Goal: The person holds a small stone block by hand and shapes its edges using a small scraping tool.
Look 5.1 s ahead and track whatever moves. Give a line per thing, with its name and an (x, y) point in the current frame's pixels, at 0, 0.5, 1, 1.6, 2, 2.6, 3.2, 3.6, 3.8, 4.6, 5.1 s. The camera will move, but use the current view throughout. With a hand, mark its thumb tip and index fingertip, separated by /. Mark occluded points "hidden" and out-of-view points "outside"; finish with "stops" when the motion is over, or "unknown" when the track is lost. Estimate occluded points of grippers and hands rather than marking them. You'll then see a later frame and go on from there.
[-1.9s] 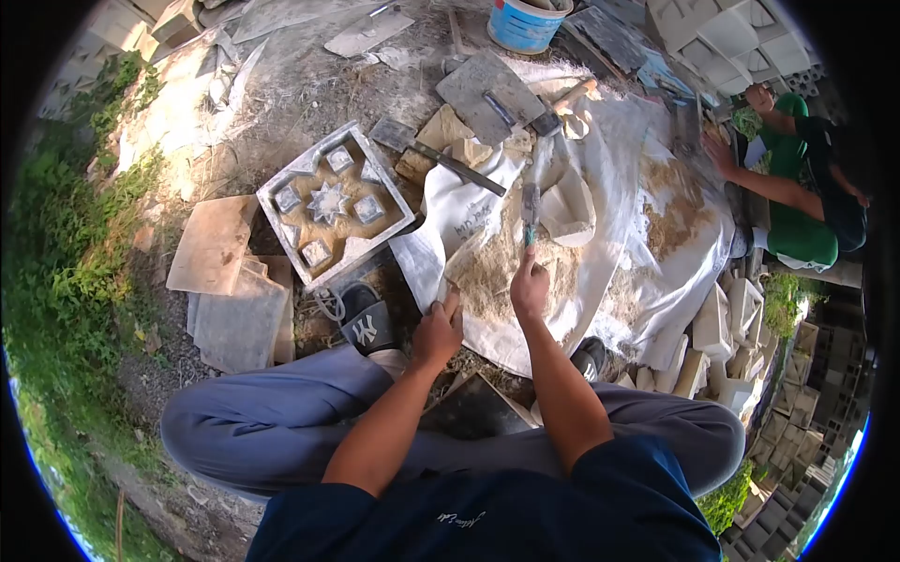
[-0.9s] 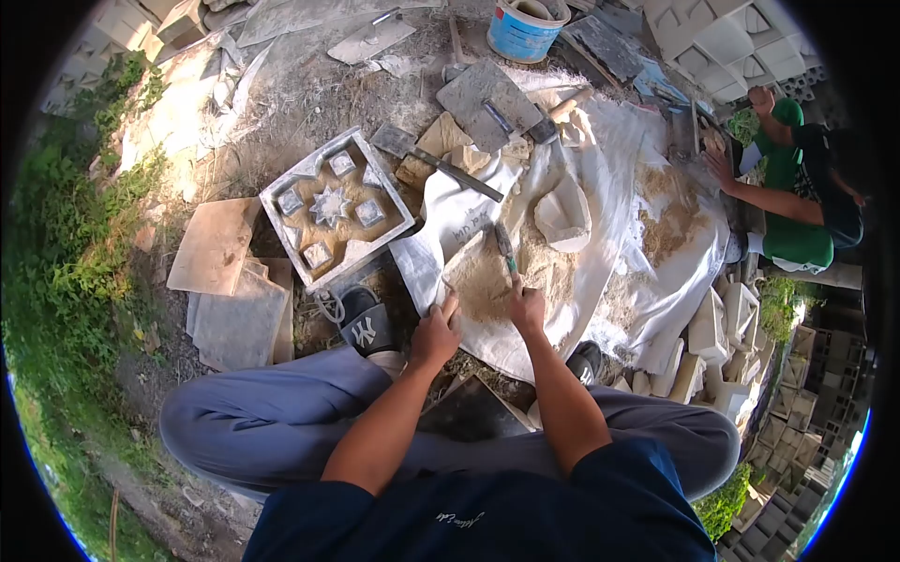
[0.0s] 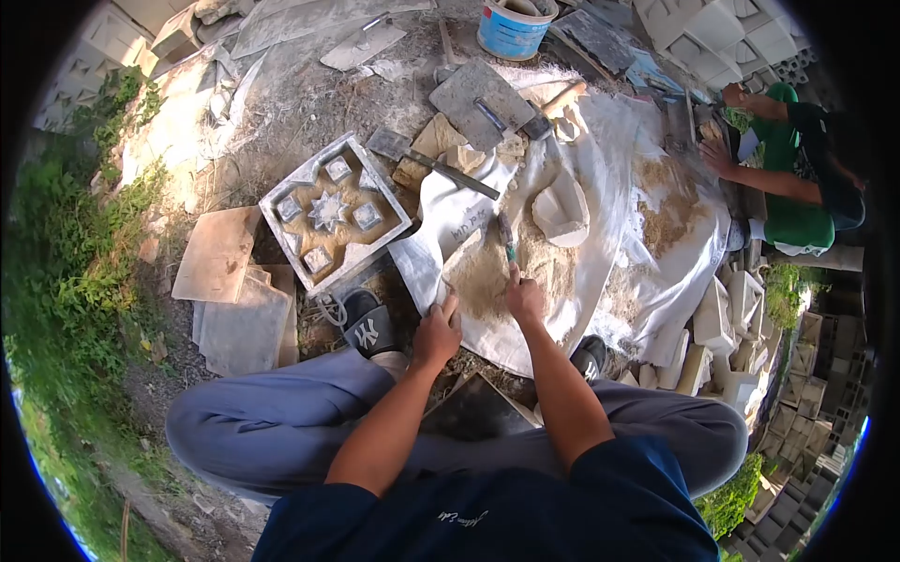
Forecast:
green-handled hammer: (509, 247) (578, 294) (551, 301) (568, 294) (567, 292) (575, 301) (569, 296) (548, 292) (525, 295) (515, 290) (553, 292)
small wooden-handled trowel: (453, 264) (485, 280) (492, 274) (512, 268) (487, 249) (465, 291) (490, 283) (467, 286) (464, 286) (457, 286) (464, 280)
left hand: (458, 313)/(441, 314) (487, 323)/(469, 324) (490, 318)/(472, 317) (500, 308)/(481, 302) (484, 291)/(464, 295) (461, 331)/(442, 334) (483, 323)/(464, 324) (471, 326)/(455, 330) stops
right hand: (516, 264)/(517, 289) (572, 303)/(556, 334) (548, 313)/(539, 339) (561, 305)/(549, 329) (560, 304)/(548, 331) (564, 308)/(550, 334) (557, 308)/(545, 333) (543, 308)/(534, 336) (528, 308)/(528, 336) (520, 307)/(520, 339) (550, 309)/(542, 335)

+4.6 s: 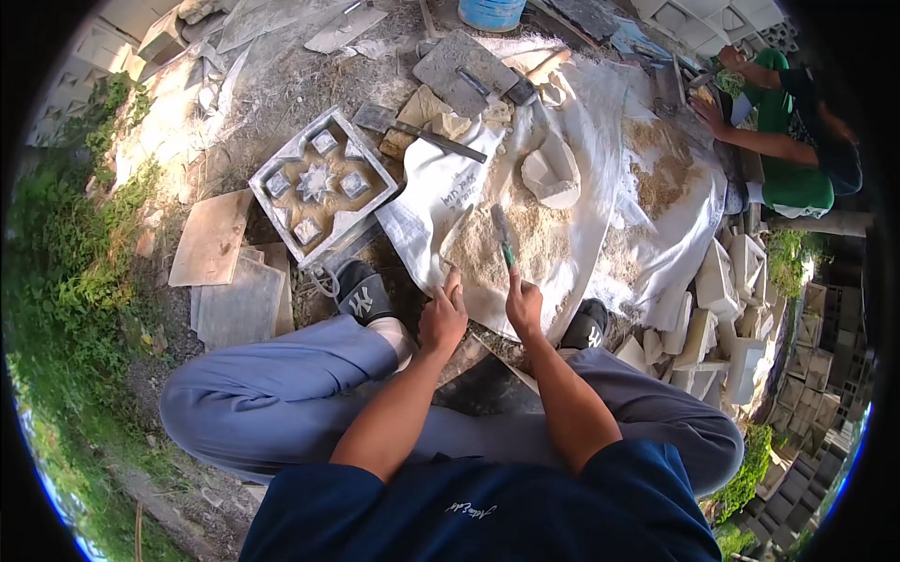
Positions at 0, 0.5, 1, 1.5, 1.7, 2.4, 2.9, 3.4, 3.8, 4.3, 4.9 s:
green-handled hammer: (506, 247) (541, 249) (511, 257) (530, 247) (502, 260) (544, 243) (558, 236) (564, 255) stops
small wooden-handled trowel: (449, 250) (451, 243) (457, 241) (456, 246) (454, 246) (456, 229) (499, 193) (483, 180) (476, 182) (471, 203) (472, 222)
broken white stone block: (551, 173) (551, 173) (551, 173) (551, 173) (551, 173) (551, 173) (551, 173) (551, 172) (548, 171) (549, 207) (543, 218)
left hand: (459, 291)/(443, 296) (461, 288)/(443, 292) (465, 281)/(449, 280) (467, 289)/(450, 289) (460, 291)/(443, 292) (466, 267)/(449, 276) (484, 230)/(477, 239) (467, 213)/(464, 219) (460, 210)/(452, 211) (473, 219)/(470, 201) (551, 203)/(546, 188)
right hand: (514, 268)/(516, 302) (546, 270)/(540, 299) (519, 275)/(522, 306) (534, 269)/(534, 302) (510, 276)/(514, 306) (552, 264)/(551, 291) (575, 236)/(570, 242) (578, 185)/(587, 186) (562, 179)/(574, 182) (587, 208)/(585, 189) (588, 211)/(584, 202)

